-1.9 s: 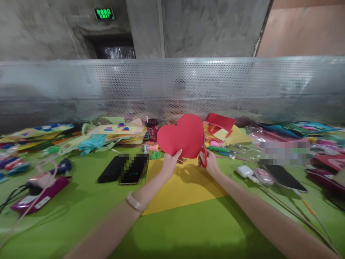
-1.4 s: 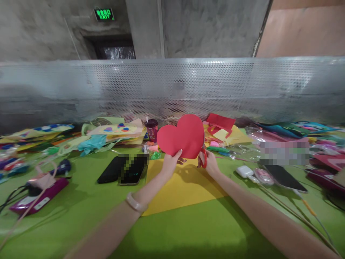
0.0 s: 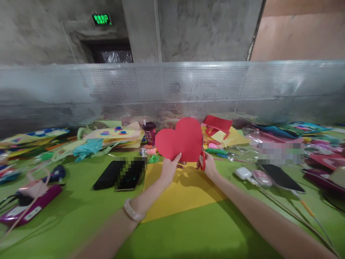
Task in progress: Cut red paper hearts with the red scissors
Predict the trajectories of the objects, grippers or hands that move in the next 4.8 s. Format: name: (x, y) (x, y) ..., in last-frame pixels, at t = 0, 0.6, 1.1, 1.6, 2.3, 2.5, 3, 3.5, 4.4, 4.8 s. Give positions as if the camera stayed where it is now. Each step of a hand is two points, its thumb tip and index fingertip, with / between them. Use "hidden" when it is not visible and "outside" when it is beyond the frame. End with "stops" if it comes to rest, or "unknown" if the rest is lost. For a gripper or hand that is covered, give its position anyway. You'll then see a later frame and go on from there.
red paper heart: (181, 142) (181, 141) (181, 142) (182, 142) (181, 141) (181, 141) (181, 141) (182, 142) (180, 145) (184, 149)
left hand: (183, 153)/(179, 152) (182, 153)/(178, 152) (183, 153)/(179, 152) (183, 153)/(179, 152) (183, 152)/(179, 152) (182, 152)/(179, 152) (182, 152)/(178, 152) (182, 152)/(179, 152) (175, 147)/(173, 149) (178, 150)/(176, 151)
right hand: (197, 156)/(199, 158) (196, 156)/(200, 159) (196, 157)/(200, 160) (196, 156)/(200, 159) (196, 156)/(200, 160) (196, 155)/(201, 160) (196, 156)/(200, 159) (195, 154)/(200, 159) (200, 146)/(197, 157) (195, 153)/(196, 153)

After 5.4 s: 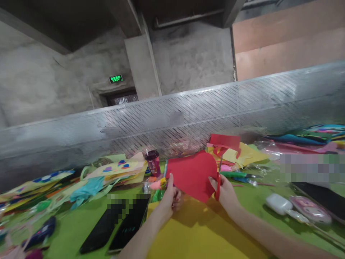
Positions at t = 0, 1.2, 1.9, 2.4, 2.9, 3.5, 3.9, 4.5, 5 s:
left hand: (170, 175)/(175, 198) (166, 176)/(177, 194) (167, 177)/(176, 198) (166, 178)/(177, 199) (168, 179)/(178, 201) (169, 179)/(177, 201) (169, 179)/(180, 200) (169, 179)/(179, 201) (170, 178)/(186, 200)

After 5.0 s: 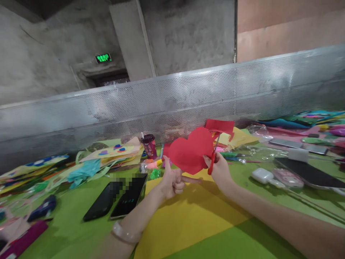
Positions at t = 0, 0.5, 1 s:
left hand: (166, 157)/(181, 175) (177, 156)/(189, 163) (181, 159)/(178, 159)

